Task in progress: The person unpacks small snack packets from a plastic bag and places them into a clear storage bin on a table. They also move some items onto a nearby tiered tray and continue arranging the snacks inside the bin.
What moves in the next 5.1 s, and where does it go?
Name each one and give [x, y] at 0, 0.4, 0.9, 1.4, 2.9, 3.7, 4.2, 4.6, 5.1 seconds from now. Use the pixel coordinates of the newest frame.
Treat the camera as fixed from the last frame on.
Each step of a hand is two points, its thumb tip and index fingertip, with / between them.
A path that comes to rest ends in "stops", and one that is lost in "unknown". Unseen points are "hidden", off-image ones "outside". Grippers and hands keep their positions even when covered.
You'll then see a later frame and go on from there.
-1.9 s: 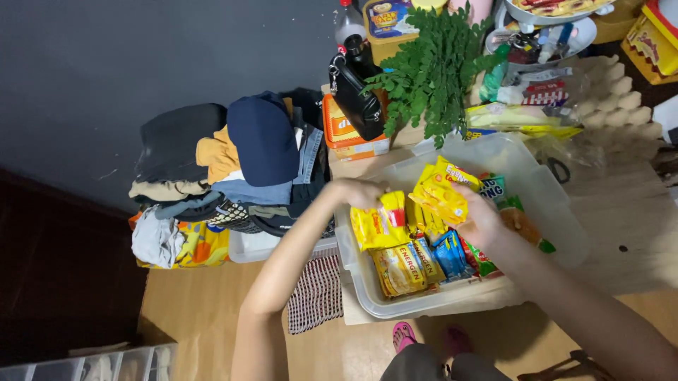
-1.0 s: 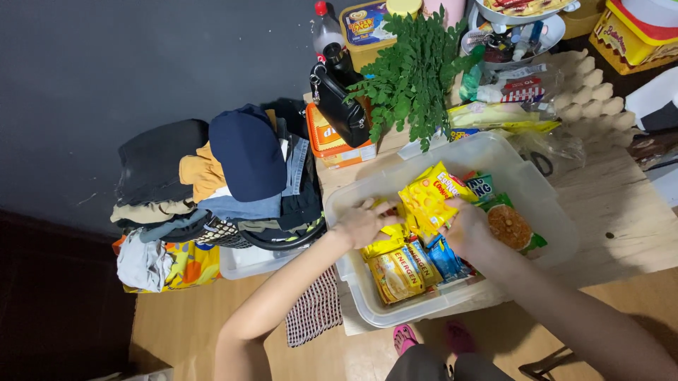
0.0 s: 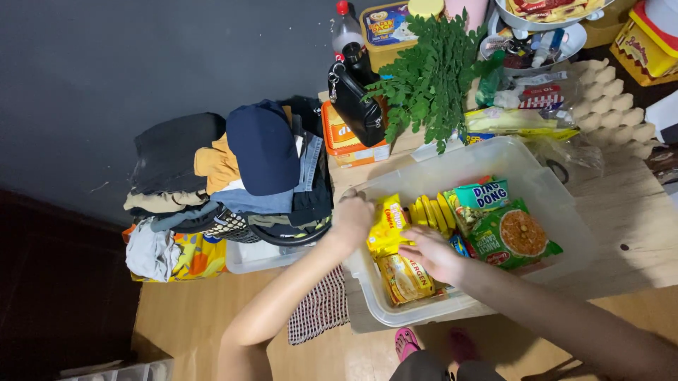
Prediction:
yellow biscuit packets: [387, 225] [388, 231] [385, 234] [390, 243] [381, 235] stops
blue Bread Stix packets: [478, 138] [478, 138] [478, 138] [478, 138] [471, 154] [517, 158] [516, 111] [555, 68] [543, 74]
pink Tang sachet: hidden hidden hidden hidden hidden hidden [472, 151] [431, 174] [481, 138]
clear and yellow plastic snack bag: [553, 144] [553, 144] [553, 144] [553, 144] [511, 152] [535, 132] [552, 124] [568, 161] [568, 161]
left hand: [364, 214]/[363, 213] [375, 242]/[376, 220] [379, 233]/[373, 207] [433, 221]/[432, 198] [442, 160]/[441, 161] [497, 149]/[481, 141] [490, 126]/[478, 118] [521, 90]/[503, 79] [511, 88]/[487, 78]
right hand: [405, 230]/[403, 230] [398, 234]/[401, 228] [401, 221]/[399, 219] [456, 201]/[452, 182] [465, 190]/[465, 169] [509, 173]/[504, 166] [490, 176]/[479, 159] [428, 194]/[416, 190] [461, 177]/[455, 179]

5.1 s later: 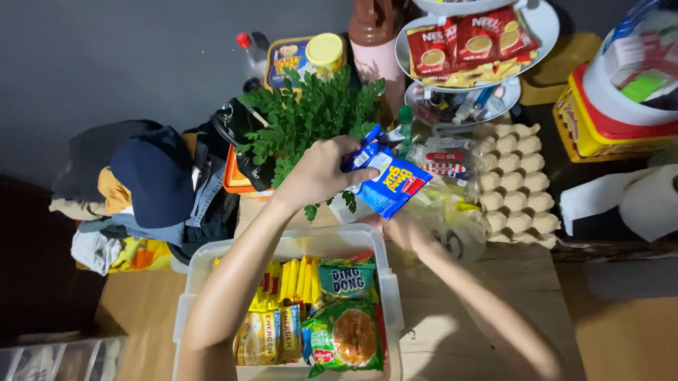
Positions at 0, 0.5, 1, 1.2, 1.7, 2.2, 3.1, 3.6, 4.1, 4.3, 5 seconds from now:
blue Bread Stix packets: [388, 179] [355, 185] [284, 245] [292, 253] [413, 202] [310, 263] [233, 309] [260, 301] [291, 275] [289, 277] [315, 282]
pink Tang sachet: [364, 211] [412, 185] [345, 252] [349, 239] [457, 208] [335, 279] [301, 332] [304, 359] [292, 367] stops
left hand: [375, 176]/[360, 156] [335, 188]/[323, 172] [265, 234]/[267, 215] [283, 251]/[291, 220] [405, 192]/[396, 144] [340, 256]/[346, 230] [252, 289]/[255, 269] [278, 285]/[282, 264] [264, 263]/[282, 247] [270, 234]/[274, 242] [277, 250]/[282, 238]
right hand: [382, 227]/[377, 227] [450, 175]/[426, 162] [375, 210]/[381, 192] [389, 218]/[389, 206] [488, 199]/[494, 187] [385, 248]/[385, 227] [330, 328]/[333, 310] [320, 347]/[340, 352] [315, 283]/[318, 262] [320, 286]/[326, 274] [333, 302]/[309, 305]

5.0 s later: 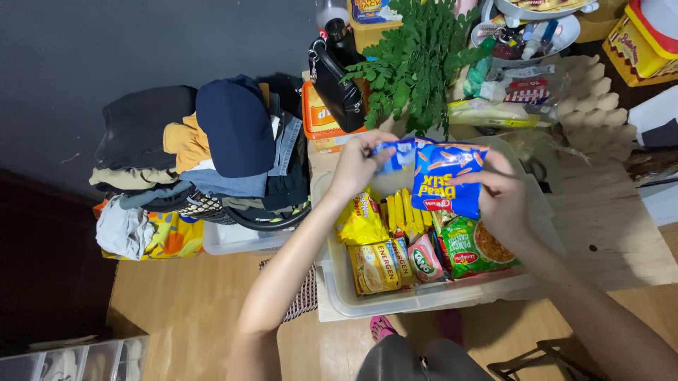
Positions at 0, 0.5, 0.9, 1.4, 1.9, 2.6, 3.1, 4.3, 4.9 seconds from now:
blue Bread Stix packets: [443, 178] [450, 168] [442, 181] [433, 187] [413, 178] [393, 204] [390, 215] [430, 206] [430, 206]
left hand: [397, 157]/[401, 146] [418, 199]/[425, 197] [413, 169]/[402, 144] [421, 178]/[405, 153] [404, 170]/[396, 168] [382, 185]/[370, 185] [386, 202]/[383, 194] [522, 209]/[520, 203] [624, 260]/[609, 237]
right hand: [473, 184]/[457, 186] [470, 161]/[450, 150] [446, 170]/[455, 139] [446, 171]/[451, 151] [428, 173]/[439, 141] [396, 197]/[399, 175] [393, 208]/[393, 197] [566, 182]/[556, 191] [612, 213]/[605, 200]

